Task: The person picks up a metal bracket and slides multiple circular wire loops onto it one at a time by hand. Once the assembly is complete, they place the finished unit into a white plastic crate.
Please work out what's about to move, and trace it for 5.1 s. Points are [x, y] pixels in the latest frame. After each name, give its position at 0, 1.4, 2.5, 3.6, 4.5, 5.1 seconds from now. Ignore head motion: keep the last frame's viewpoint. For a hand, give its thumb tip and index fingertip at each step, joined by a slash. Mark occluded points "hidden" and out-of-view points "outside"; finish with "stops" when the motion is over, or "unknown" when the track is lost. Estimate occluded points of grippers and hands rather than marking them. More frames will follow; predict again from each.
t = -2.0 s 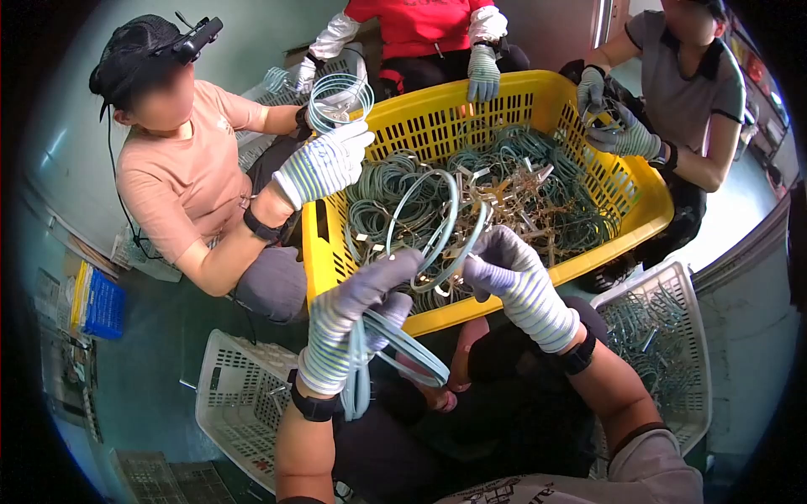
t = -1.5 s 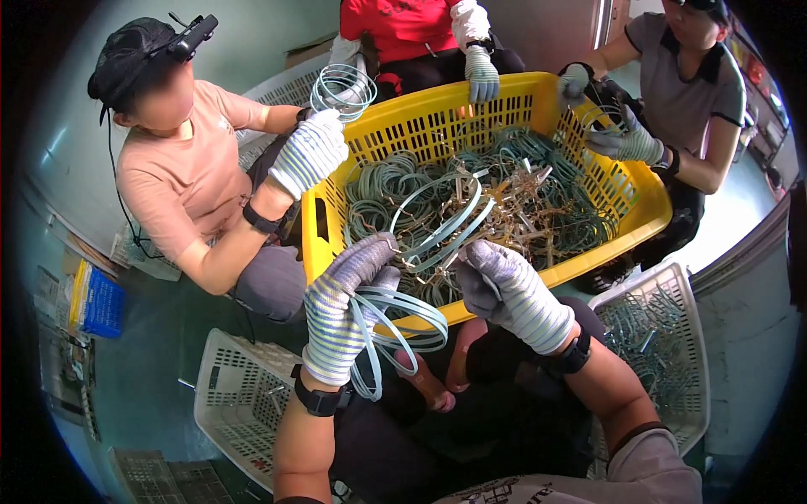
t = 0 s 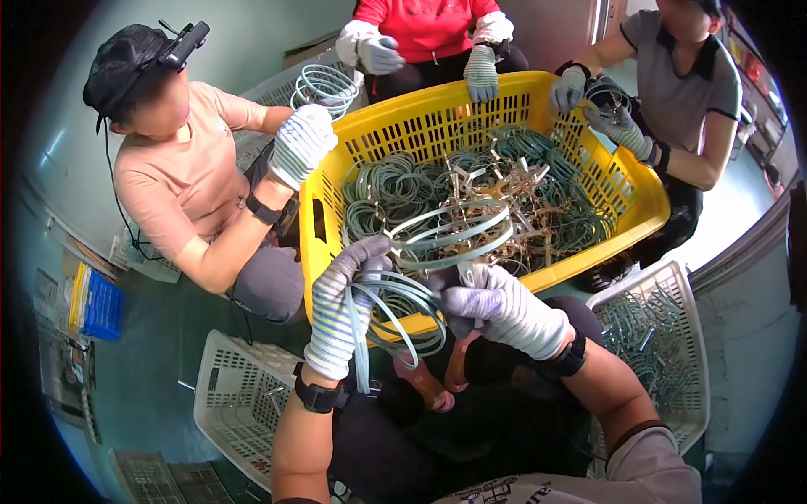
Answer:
metal bracket with wire loops: [454, 237] [417, 273] [435, 252] [432, 256] [430, 257] [431, 243]
bunch of light blue wire loops: [393, 321] [298, 344] [343, 334] [343, 338] [332, 338] [365, 337]
light blue wire loop: hidden [347, 230] [388, 234] [382, 234] [377, 238] [405, 227]
left hand: [381, 266]/[384, 243] [315, 265]/[324, 255] [345, 284]/[343, 267] [347, 295]/[330, 261] [338, 296]/[325, 272] [366, 288]/[366, 263]
right hand: [451, 291]/[429, 291] [448, 302]/[444, 271] [470, 261]/[471, 277] [468, 266]/[460, 281] [467, 268]/[459, 284] [470, 257]/[467, 277]

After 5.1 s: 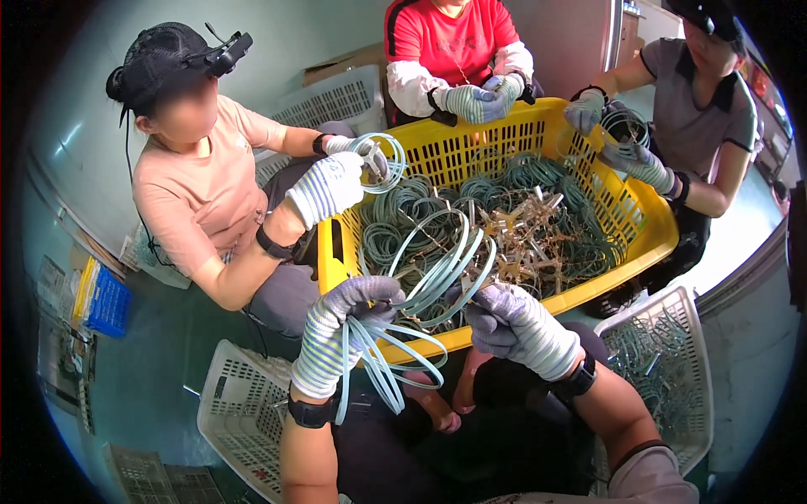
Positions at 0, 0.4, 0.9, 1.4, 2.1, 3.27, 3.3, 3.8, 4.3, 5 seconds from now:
metal bracket with wire loops: [451, 275] [454, 260] [450, 264] [447, 271] [443, 278] [532, 244] [534, 244] [461, 275] [439, 287] [440, 284]
bunch of light blue wire loops: [385, 362] [366, 354] [391, 345] [401, 360] [389, 363] [311, 352] [311, 350] [305, 353] [352, 369] [361, 365]
light blue wire loop: [426, 258] [433, 242] [432, 245] [429, 252] [425, 265] hidden hidden hidden hidden hidden
light blue wire loop: hidden hidden hidden hidden hidden [437, 290] [439, 289] [357, 260] [399, 265] [387, 251]
left hand: [387, 315]/[388, 292] [362, 286]/[350, 252] [386, 294]/[386, 270] [403, 311]/[350, 238] [389, 324]/[373, 254] [298, 267]/[343, 248] [308, 267]/[365, 254] [307, 274]/[323, 259] [362, 298]/[369, 282] [366, 301]/[358, 289]
right hand: [488, 288]/[484, 307] [481, 286]/[475, 302] [482, 282]/[464, 300] [485, 288]/[456, 314] [480, 295]/[465, 314] [497, 273]/[474, 281] [500, 271]/[476, 279] [476, 314]/[468, 289] [468, 319]/[469, 303] [469, 317]/[471, 297]

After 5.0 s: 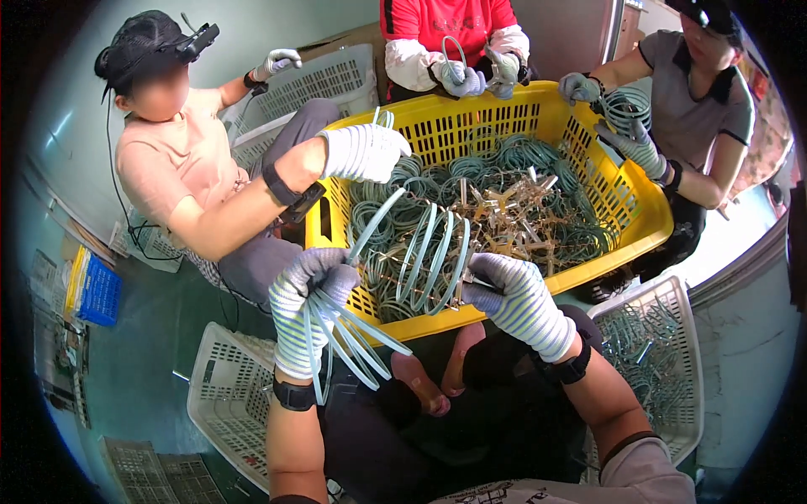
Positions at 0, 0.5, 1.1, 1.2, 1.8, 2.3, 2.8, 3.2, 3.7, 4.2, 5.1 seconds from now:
metal bracket with wire loops: [431, 260] [430, 267] [442, 255] [442, 258] [436, 260] [443, 252] [441, 249] [436, 256] [436, 251] [502, 223] [529, 200]
bunch of light blue wire loops: [349, 343] [357, 349] [361, 334] [352, 328] [362, 344] [369, 342] [376, 344] [383, 348] [376, 341] [389, 316] [374, 351]
light blue wire loop: [377, 223] [381, 242] [400, 229] [391, 229] [393, 236] [411, 233] [417, 234] [415, 241] [411, 238] hidden hidden
left hand: [354, 276]/[347, 263] [367, 298]/[359, 258] [359, 283]/[355, 261] [344, 274]/[343, 258] [365, 288]/[365, 254] [377, 302]/[379, 262] [396, 312]/[397, 261] [392, 315]/[394, 256] [385, 300]/[382, 250] [368, 257]/[377, 237] [398, 305]/[395, 265]
right hand: [461, 294]/[463, 274] [462, 299]/[465, 278] [474, 282]/[467, 274] [474, 283]/[466, 278] [464, 290]/[455, 286] [471, 276]/[467, 288] [477, 273]/[479, 292] [469, 280]/[474, 298] [475, 273]/[483, 297] [470, 280]/[456, 294] [504, 250]/[483, 259]

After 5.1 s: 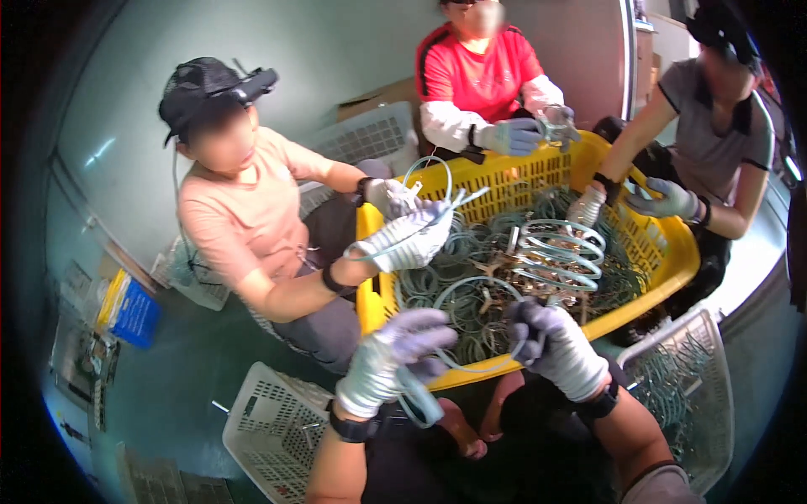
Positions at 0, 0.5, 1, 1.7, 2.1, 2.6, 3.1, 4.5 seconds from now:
metal bracket with wire loops: [555, 258] [495, 289] [458, 326] [465, 312] [472, 310] [462, 313] stops
bunch of light blue wire loops: [416, 397] [355, 387] [389, 396] [384, 384] [395, 387] [392, 380] [396, 383] [407, 375]
light blue wire loop: [479, 324] [373, 290] [413, 297] [420, 289] [437, 296] [428, 294] stops
left hand: [439, 357]/[436, 321] [337, 311]/[347, 304] [387, 333]/[387, 322] [390, 333]/[387, 322] [402, 346]/[407, 325] [393, 342]/[400, 321] [397, 345]/[402, 325] [402, 336]/[406, 313]
right hand: [533, 306]/[516, 315] [514, 332]/[498, 314] [496, 357]/[493, 335] [498, 343]/[488, 328] [507, 341]/[494, 334] [498, 340]/[494, 349] [502, 341]/[496, 349] [501, 333]/[510, 353]

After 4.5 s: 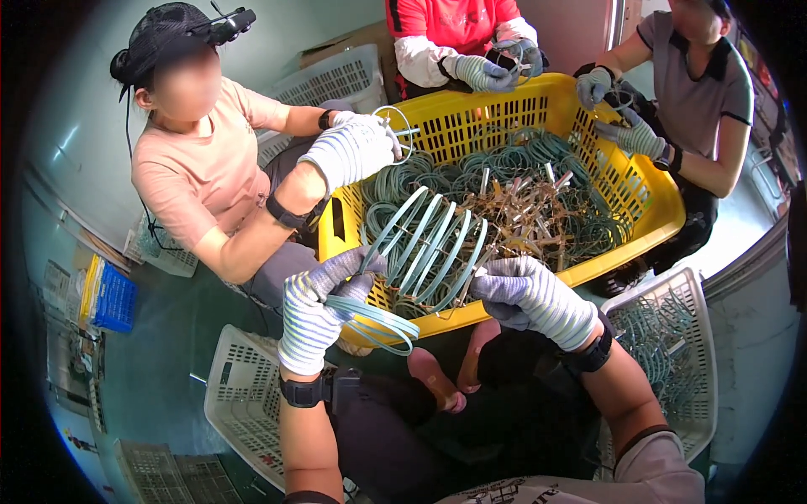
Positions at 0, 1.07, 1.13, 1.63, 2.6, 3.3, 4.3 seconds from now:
metal bracket with wire loops: [432, 252] [428, 240] [419, 230] [727, 266] hidden hidden hidden
bunch of light blue wire loops: [375, 324] [380, 314] [342, 303] [308, 294] [311, 336] [253, 437] [242, 444]
left hand: [367, 280]/[370, 254] [362, 271]/[356, 243] [329, 271]/[324, 243] [284, 269]/[293, 232] [261, 259]/[299, 249] [239, 415]/[259, 411] [228, 427]/[233, 421]
right hand: [478, 275]/[488, 298] [471, 283]/[464, 287] [463, 281]/[458, 277] [719, 300]/[706, 295] [696, 330]/[663, 340] [515, 189]/[484, 201] [516, 199]/[497, 220]

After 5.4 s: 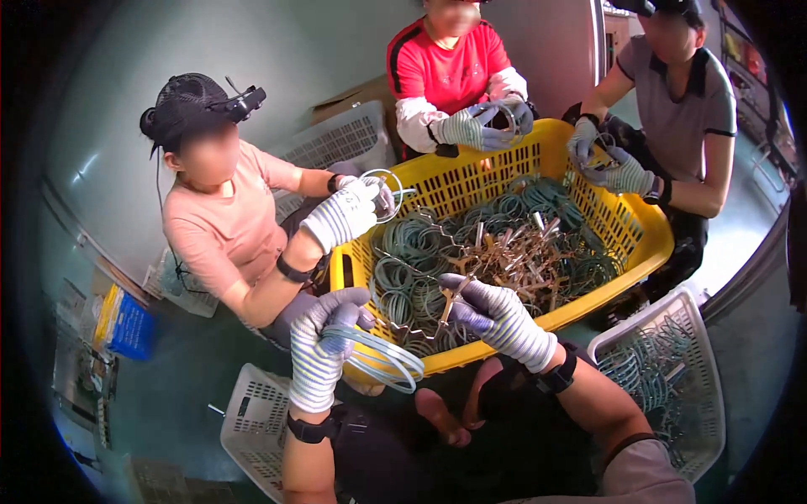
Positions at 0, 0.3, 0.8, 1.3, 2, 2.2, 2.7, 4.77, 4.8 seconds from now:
bunch of light blue wire loops: [376, 357] [397, 365] [419, 336] [419, 343] [331, 359] [342, 363] [313, 353] [378, 367] [379, 367]
three-pronged metal bracket: [441, 302] [469, 274] [467, 275] [461, 290] [474, 260] [485, 259] [441, 294] [410, 314] [413, 314]
light blue wire loop: hidden hidden hidden hidden [422, 295] [428, 295] [362, 279] [397, 283] [399, 284]
left hand: [352, 306]/[362, 296] [396, 327]/[399, 322] [400, 305]/[405, 290] [407, 308]/[411, 289] [332, 291]/[385, 299] [382, 311]/[397, 307] [319, 289]/[335, 286] [397, 333]/[356, 274] [403, 339]/[362, 277]
right hand: [455, 309]/[444, 282] [477, 276]/[474, 254] [454, 298]/[462, 319] [439, 317]/[435, 334] [466, 279]/[450, 292] [473, 277]/[458, 289] [450, 314]/[448, 297] [434, 314]/[432, 343] [432, 316]/[432, 346]

